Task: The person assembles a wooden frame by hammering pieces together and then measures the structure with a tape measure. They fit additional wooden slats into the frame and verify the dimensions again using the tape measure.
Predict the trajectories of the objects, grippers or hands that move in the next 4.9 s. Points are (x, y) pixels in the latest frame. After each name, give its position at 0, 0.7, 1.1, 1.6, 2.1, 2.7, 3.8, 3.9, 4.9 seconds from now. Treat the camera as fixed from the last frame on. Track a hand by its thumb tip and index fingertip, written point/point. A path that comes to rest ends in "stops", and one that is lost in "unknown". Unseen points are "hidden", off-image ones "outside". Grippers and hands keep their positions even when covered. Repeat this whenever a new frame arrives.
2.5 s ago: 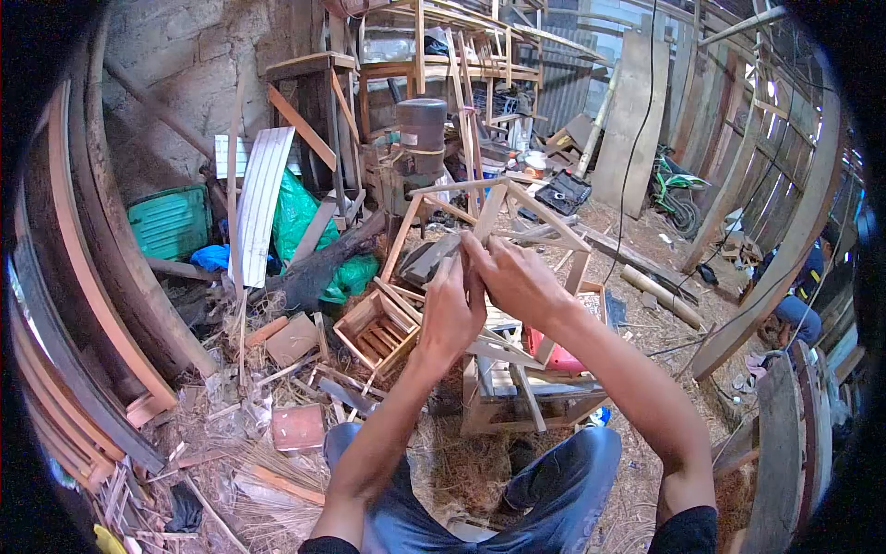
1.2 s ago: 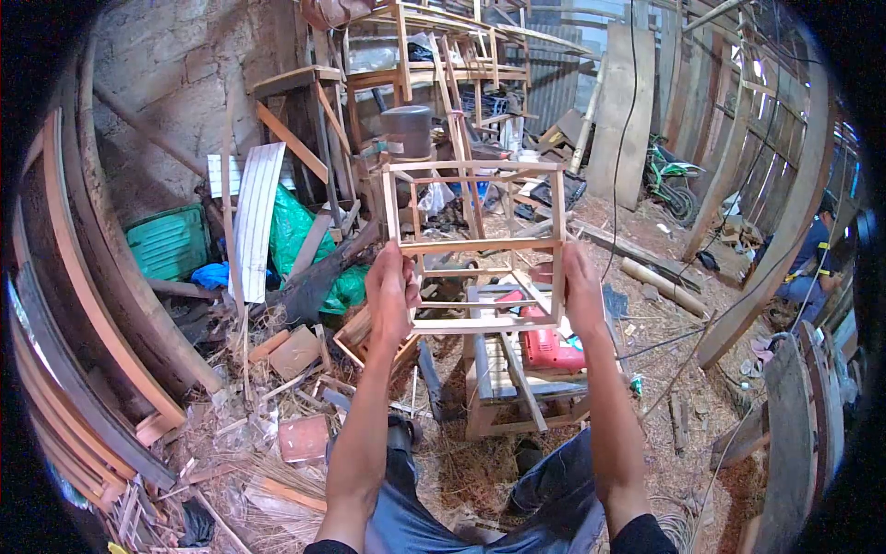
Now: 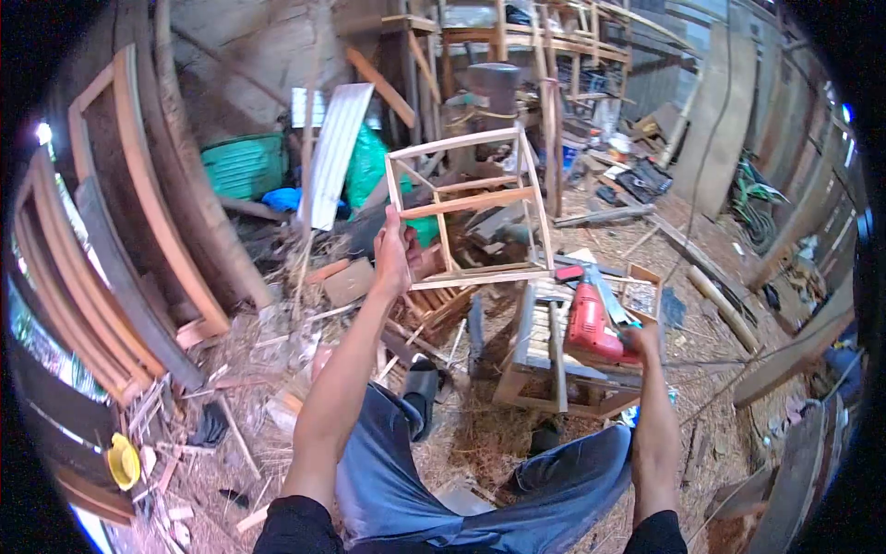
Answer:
open wooden box frame: (468, 211) (403, 299) (420, 347) (422, 365) (414, 328) (414, 328) (414, 328) (414, 328) (423, 353)
blue and pink tape measure: (630, 337) (595, 285) (511, 304) (483, 334) (438, 320) (467, 321) (450, 373) (475, 356) (530, 343)
orange-brown wooden slat: (467, 202) (411, 292) (429, 341) (431, 364) (431, 335) (431, 335) (431, 335) (431, 335) (413, 351)
left hand: (388, 202)/(406, 223) (350, 290)/(364, 306) (376, 329)/(388, 344) (378, 333)/(378, 341) (431, 297)/(439, 307) (454, 303)/(457, 305) (420, 266)/(425, 264) (432, 268)/(436, 267) (379, 316)/(375, 319)
right hand: (626, 328)/(636, 325) (604, 263)/(595, 261) (527, 279)/(501, 282) (476, 330)/(488, 304) (433, 327)/(443, 284) (459, 334)/(465, 295) (442, 344)/(435, 355) (468, 334)/(466, 345) (516, 320)/(515, 328)

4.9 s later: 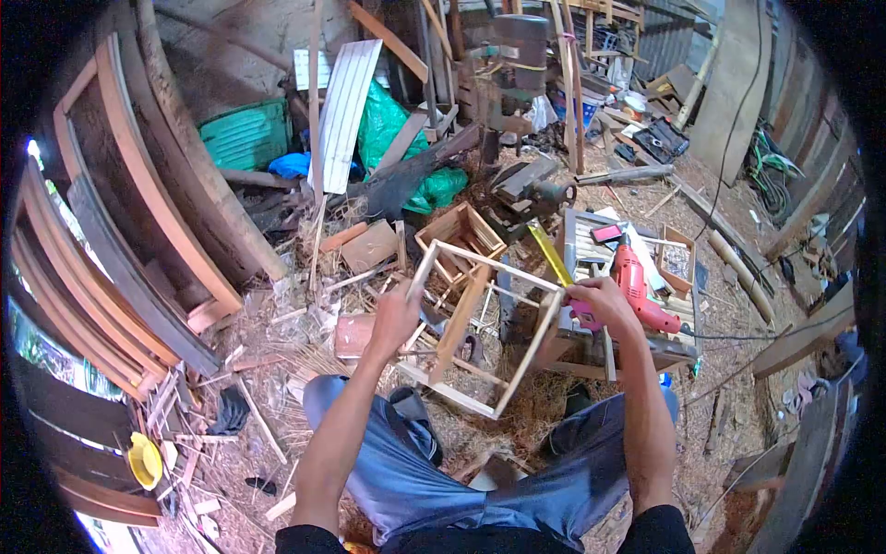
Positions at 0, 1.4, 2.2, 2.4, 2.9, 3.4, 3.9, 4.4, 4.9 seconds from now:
open wooden box frame: (478, 327) (457, 298) (457, 298) (457, 298) (457, 298) (455, 300) (442, 325) (447, 326) (449, 328)
blue and pink tape measure: (584, 310) (535, 351) (519, 346) (517, 349) (513, 353) (543, 303) (520, 300) stops
orange-brown wooden slat: (461, 323) (454, 295) (454, 295) (454, 295) (454, 295) (453, 300) (436, 330) (441, 333) (442, 335)
left hand: (418, 285)/(413, 288) (444, 284)/(441, 285) (460, 335)/(455, 331) (460, 335)/(451, 328) (461, 333)/(452, 330) (467, 265)/(453, 268) (446, 276)/(447, 295) (462, 283)/(455, 298) (463, 284)/(458, 296)
right hand: (571, 286)/(567, 294) (522, 348)/(526, 348) (510, 347)/(512, 346) (508, 347)/(510, 346) (500, 349)/(509, 354) (525, 298)/(540, 303) (507, 293)/(517, 295) (513, 296)/(520, 297) (518, 289)/(520, 287)

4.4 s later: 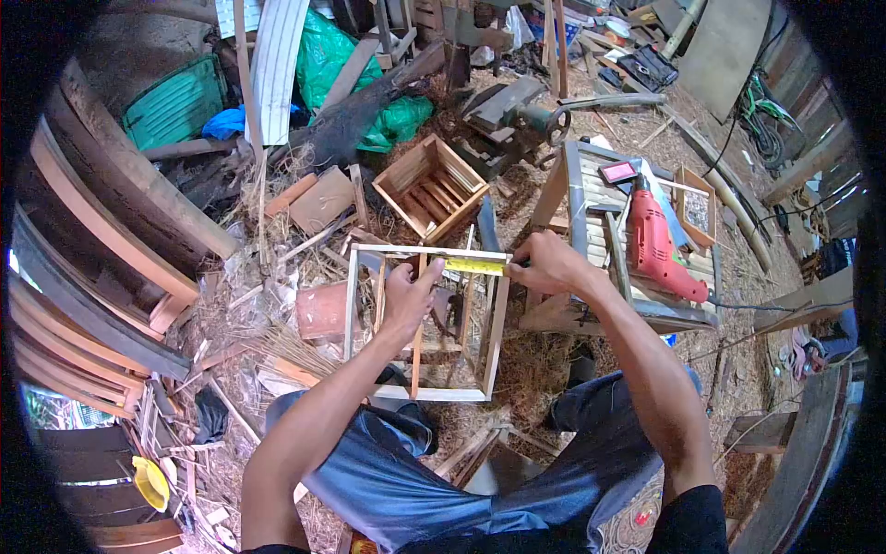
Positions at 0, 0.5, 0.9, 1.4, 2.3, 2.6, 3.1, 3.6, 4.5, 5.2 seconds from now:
open wooden box frame: (425, 323) (428, 323) (426, 323) (425, 318) (424, 323) (426, 329) (429, 330) (424, 326) (434, 327) (412, 278)
blue and pink tape measure: (526, 269) (527, 263) (525, 260) (526, 260) (527, 263) (528, 268) (530, 267) (530, 267) (545, 269) (578, 310)
left hand: (440, 254)/(432, 275) (441, 256)/(435, 271) (419, 248)/(430, 266) (425, 253)/(432, 269) (411, 256)/(420, 237) (417, 260)/(421, 250) (420, 262)/(417, 253) (423, 247)/(414, 233) (438, 278)/(425, 271) (430, 333)/(411, 317)
right hand: (513, 268)/(520, 265) (517, 256)/(518, 250) (517, 262)/(509, 247) (511, 260)/(504, 247) (515, 261)/(506, 247) (518, 268)/(510, 254) (520, 268)/(512, 253) (518, 264)/(511, 252) (533, 268)/(518, 248) (555, 304)/(537, 269)

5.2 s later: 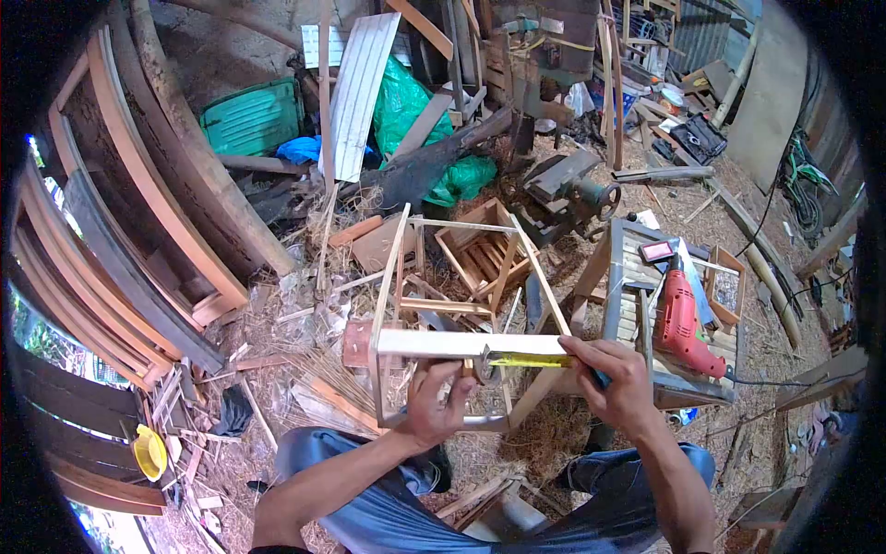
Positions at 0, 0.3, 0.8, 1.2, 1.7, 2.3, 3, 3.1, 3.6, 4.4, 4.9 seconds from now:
open wooden box frame: (468, 330) (476, 343) (488, 382) (510, 376) (517, 366) (477, 361) (462, 315) (469, 311) (491, 296) (496, 294) (513, 298)
blue and pink tape measure: (595, 373) (616, 340) (592, 337) (601, 332) (652, 312) (631, 318) stops
orange-brown wooden slat: (467, 381) (467, 370) (483, 390) (510, 380) (514, 369) (470, 373) (438, 326) (445, 318) (481, 287) (483, 289) (507, 297)
left hand: (472, 377)/(459, 361) (486, 320)/(478, 308) (496, 325)/(492, 323) (519, 326)/(511, 316) (536, 338)/(514, 310) (462, 276)/(475, 301) (405, 232)/(450, 238) (409, 239)/(454, 244) (482, 276)/(493, 312) (500, 305)/(497, 327) (528, 393)/(520, 348)
right hand: (579, 366)/(568, 336) (601, 335)/(590, 306) (581, 334)/(575, 317) (592, 331)/(590, 320) (647, 292)/(657, 286) (641, 335)/(656, 308) (524, 355)/(525, 338) (537, 335)/(534, 321) (568, 282)/(561, 290) (569, 305)/(563, 311) (592, 297)/(581, 301)

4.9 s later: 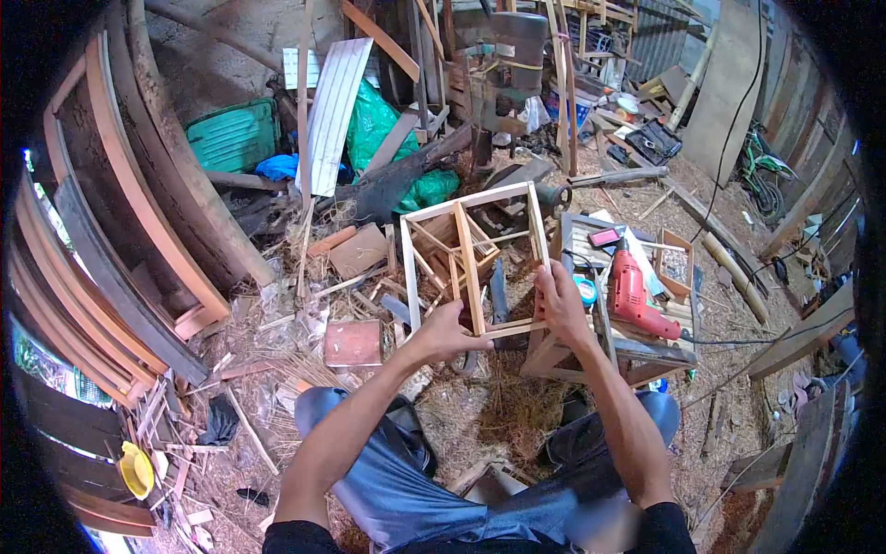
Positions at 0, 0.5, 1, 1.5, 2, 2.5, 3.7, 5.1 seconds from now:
open wooden box frame: (475, 270) (484, 272) (469, 276) (466, 278) (488, 273) (477, 284) (486, 315) (483, 319)
orange-brown wooden slat: (469, 269) (479, 270) (463, 273) (460, 270) (488, 273) (476, 291) (496, 310) (500, 307)
left hand: (494, 346)/(484, 313) (497, 340)/(478, 306) (467, 268)/(467, 282) (482, 280)/(459, 269) (448, 240)/(435, 225) (442, 231)/(445, 220) (448, 256)/(458, 245) (441, 269)/(464, 250)
right hand: (539, 264)/(532, 271) (547, 269)/(543, 280) (534, 275)/(535, 278) (529, 274)/(529, 274) (554, 270)/(553, 270) (547, 280)/(551, 259) (483, 300)/(478, 288) (479, 300)/(491, 261)

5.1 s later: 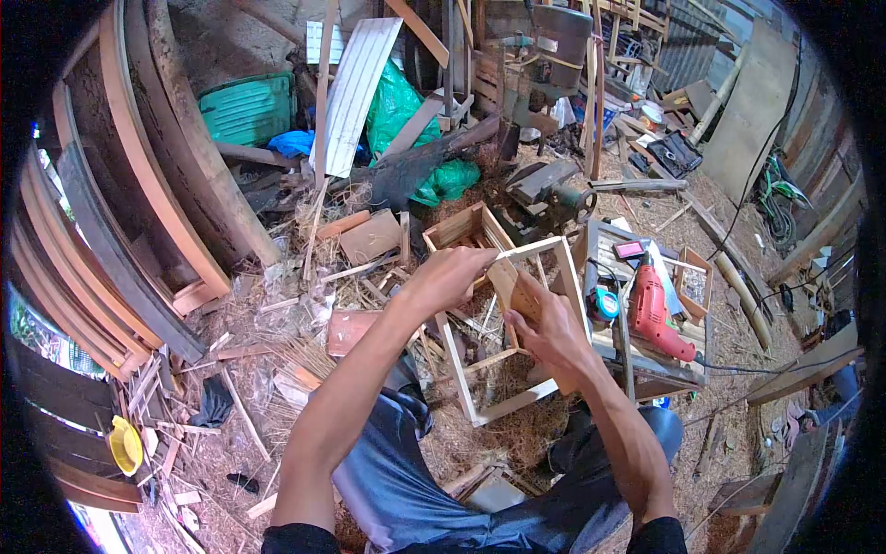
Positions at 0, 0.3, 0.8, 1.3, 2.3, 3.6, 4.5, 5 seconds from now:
open wooden box frame: (509, 330) (504, 333) (498, 340) (505, 341) (474, 347) (513, 335) (480, 345) (480, 342)
orange-brown wooden slat: (530, 319) (528, 311) (516, 340) (526, 316) (617, 315) (665, 301) stops
wooden-handled hammer: (624, 339) (624, 339) (624, 339) (624, 339) hidden (626, 307) (578, 328) (577, 330)
left hand: (470, 272)/(496, 253) (466, 274)/(488, 257) (479, 277)/(494, 257) (480, 280)/(502, 259) (491, 290)/(491, 275) (484, 274)/(474, 277) (484, 281)/(486, 274) (484, 277)/(487, 268)
right hand: (510, 310)/(525, 268) (513, 308)/(522, 260) (495, 323)/(514, 281) (518, 323)/(530, 271) (595, 286)/(610, 270) (611, 321)/(628, 302) (547, 351)/(539, 333) (542, 339)/(538, 328)

